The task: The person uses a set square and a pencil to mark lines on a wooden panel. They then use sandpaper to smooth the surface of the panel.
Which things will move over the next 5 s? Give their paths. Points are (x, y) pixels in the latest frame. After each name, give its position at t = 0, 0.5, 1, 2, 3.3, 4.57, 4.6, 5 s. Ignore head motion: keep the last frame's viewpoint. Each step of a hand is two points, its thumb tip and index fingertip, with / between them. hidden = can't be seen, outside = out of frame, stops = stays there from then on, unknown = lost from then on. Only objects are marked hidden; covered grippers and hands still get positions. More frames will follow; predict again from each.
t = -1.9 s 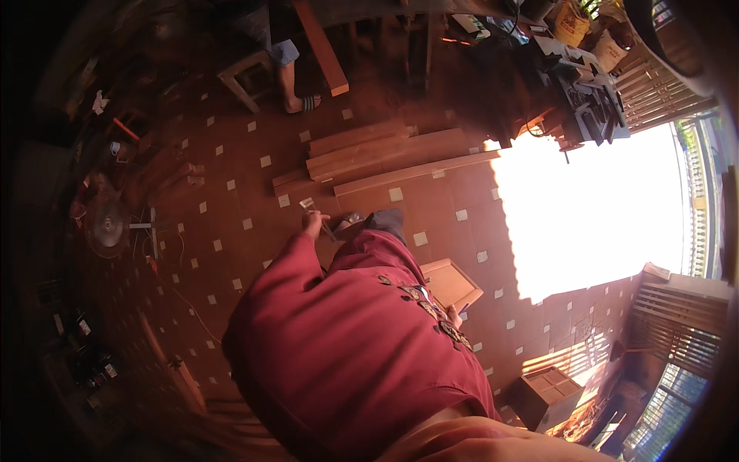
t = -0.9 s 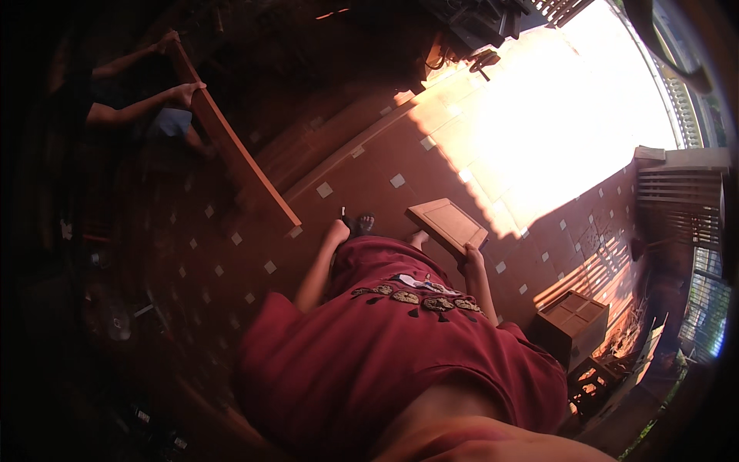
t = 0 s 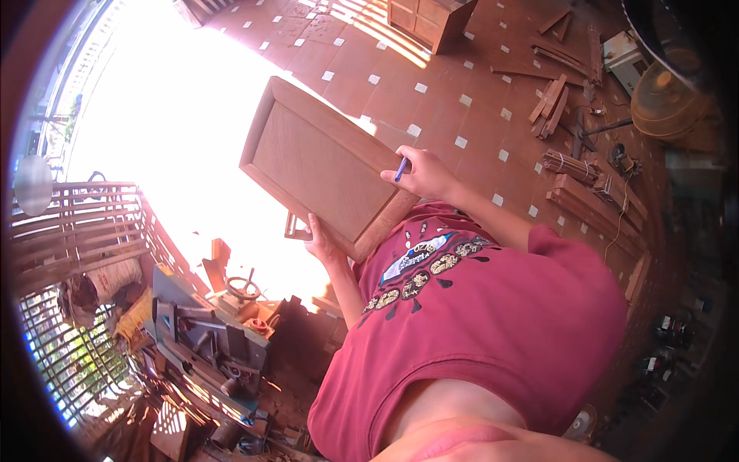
framed wooden panel: (328, 170) (380, 62) (409, 12) outside outside outside stops
metal triangular set square: (298, 228) (317, 82) (353, 11) outside outside outside stops
blue pencil: (401, 169) (457, 108) (469, 49) outside (435, 10) outside outside outside
left hand: (312, 216)/(315, 226) (340, 86)/(328, 106) (368, 20)/(358, 31) outside outside outside stops
right hand: (382, 176)/(399, 163) (431, 101)/(437, 104) (448, 39)/(451, 49) outside (433, 5)/(435, 13) outside stops

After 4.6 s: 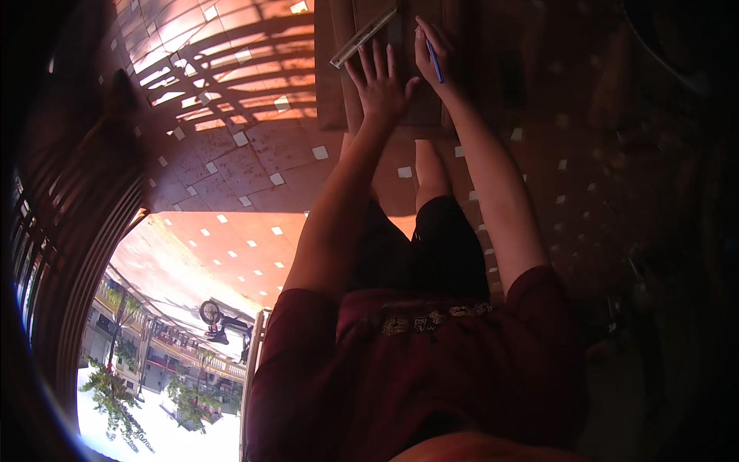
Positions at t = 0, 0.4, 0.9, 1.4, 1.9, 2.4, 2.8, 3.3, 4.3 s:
blue pencil: (434, 60) (447, 31) (435, 28) (423, 43) (397, 40) (387, 31) (402, 28) (396, 27) (393, 27)
right hand: (415, 34)/(416, 19) (414, 14)/(417, 13) (406, 17)/(406, 16) (408, 18)/(413, 14) (410, 11)/(410, 3) (383, 14)/outside (441, 130)/(458, 120) (447, 124)/(462, 115) (425, 55)/(439, 46)

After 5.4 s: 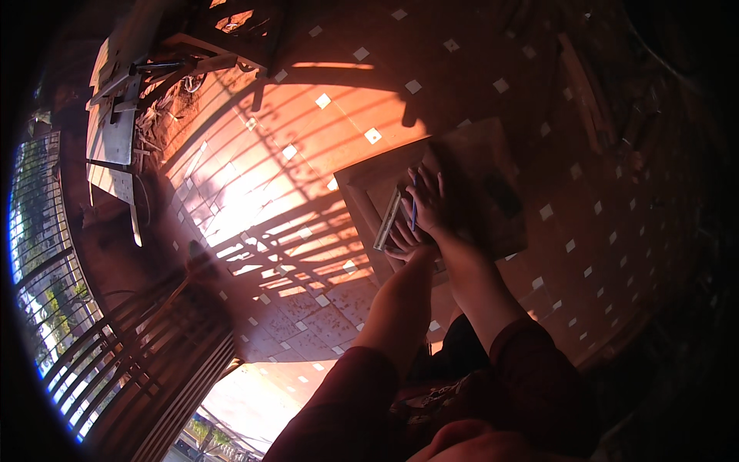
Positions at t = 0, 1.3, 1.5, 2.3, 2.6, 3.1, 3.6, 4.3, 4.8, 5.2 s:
framed wooden panel: (398, 214) (398, 214) (398, 214) (398, 214) (398, 214) (398, 214) (398, 214) (398, 214) (398, 214) (415, 211)
blue pencil: (413, 215) (417, 209) (418, 210) (422, 202) (421, 202) (414, 208) (422, 202) (514, 196) (519, 190) (530, 172)
dark rectangular sandpaper sheet: (502, 194) (502, 194) (502, 194) (502, 194) (502, 194) (502, 194) (502, 194) (502, 194) (502, 186) (506, 179)
right hand: (407, 198)/(410, 189) (408, 180)/(410, 171) (408, 180)/(412, 173) (421, 206)/(415, 182) (419, 207)/(413, 183) (411, 204)/(405, 182) (411, 209)/(415, 190) (505, 194)/(521, 187) (505, 194)/(524, 178) (507, 174)/(513, 170)

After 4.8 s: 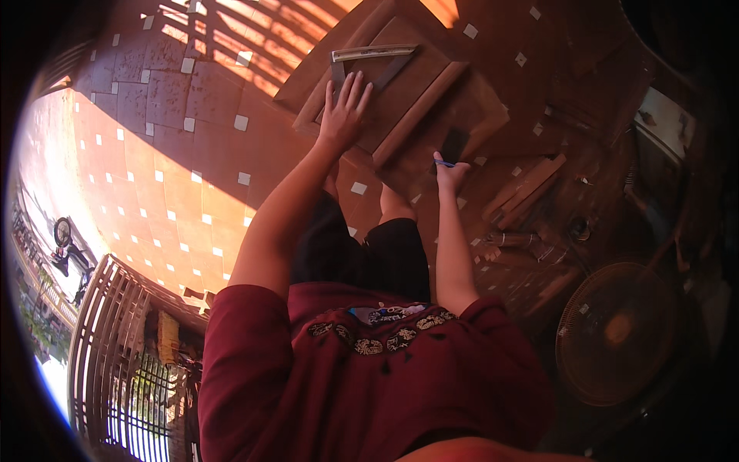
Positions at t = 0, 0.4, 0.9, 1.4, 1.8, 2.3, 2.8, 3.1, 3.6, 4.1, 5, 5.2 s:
framed wooden panel: (381, 83) (378, 78) (379, 76) (369, 77) (374, 74) (375, 76) (370, 73) (371, 72) (369, 68) (364, 66) (362, 63) (362, 59)
metal triangular set square: (365, 66) (365, 66) (365, 66) (365, 66) (365, 66) (365, 66) (365, 66) (365, 66) (365, 66) (350, 45) (347, 40) (345, 34)
blue pencil: (446, 164) (473, 167) (481, 67) (455, 31) (423, 26) (447, 24) (434, 23) (423, 18) (422, 3) outside (428, 20) (417, 71)
dark rectangular sandpaper sheet: (451, 148) (467, 148) (458, 42) (435, 18) (392, 0) outside outside outside outside outside (372, 8) (376, 79)
left hand: (370, 119)/(369, 86) (331, 126)/(325, 130) (320, 93)/(304, 101) (307, 106)/(288, 118) (322, 87)/(292, 86) (335, 87)/(304, 84) (321, 89)/(292, 88) (314, 88)/(287, 88) (336, 83)/(297, 84) (333, 72)/(305, 66) (323, 71)/(304, 67) (316, 70)/(299, 68)
right hand: (436, 153)/(458, 164) (462, 147)/(465, 151) (465, 42)/(465, 52) (436, 13)/(442, 22) (414, 8)/outside (432, 3)/outside (425, 5)/outside (413, 1)/outside outside outside (404, 2)/outside (403, 63)/(393, 62)

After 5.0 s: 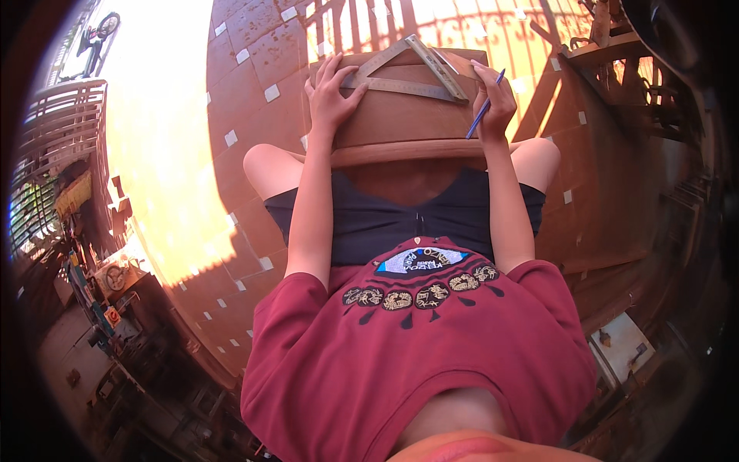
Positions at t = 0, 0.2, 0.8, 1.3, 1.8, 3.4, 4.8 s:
framed wooden panel: (401, 107) (403, 106) (404, 90) (408, 104) (406, 104) (321, 59) (110, 244)
blue pencil: (485, 105) (439, 141) (401, 138) (430, 139) (427, 145) outside (85, 217)
dark rectangular sandpaper sheet: (449, 65) (399, 124) (370, 111) (389, 113) stops
left hand: (366, 86)/(357, 70) (362, 82)/(352, 70) (370, 72)/(352, 58) (365, 70)/(336, 50) (360, 77)/(355, 71) (239, 86)/(236, 92) (124, 308)/(149, 319)
right hand: (478, 76)/(475, 66) (433, 126)/(427, 117) (387, 132)/(391, 117) (425, 126)/(416, 113) (413, 136)/(416, 122) outside (89, 238)/(94, 220)

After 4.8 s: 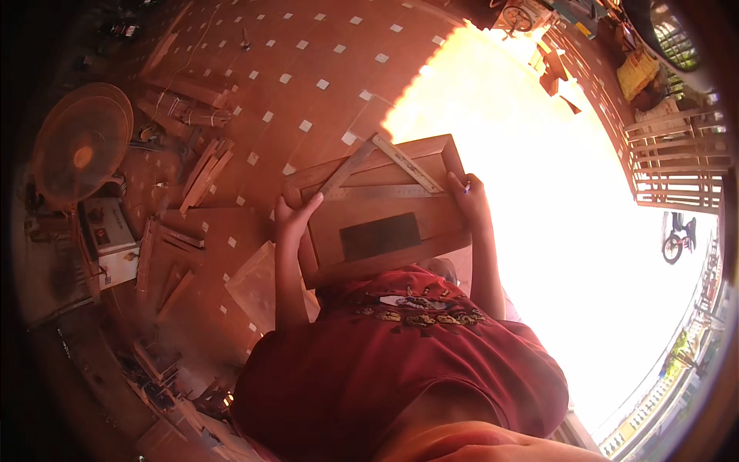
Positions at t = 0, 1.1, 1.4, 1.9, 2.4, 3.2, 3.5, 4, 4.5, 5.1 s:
framed wooden panel: (376, 210) outside outside outside outside outside outside outside outside outside
blue pencil: (468, 185) hidden hidden outside outside outside outside outside outside outside
left hand: (318, 188)/(300, 186) outside outside outside outside outside outside outside outside outside
right hand: (447, 171)/(456, 183) outside outside outside outside outside outside outside outside outside

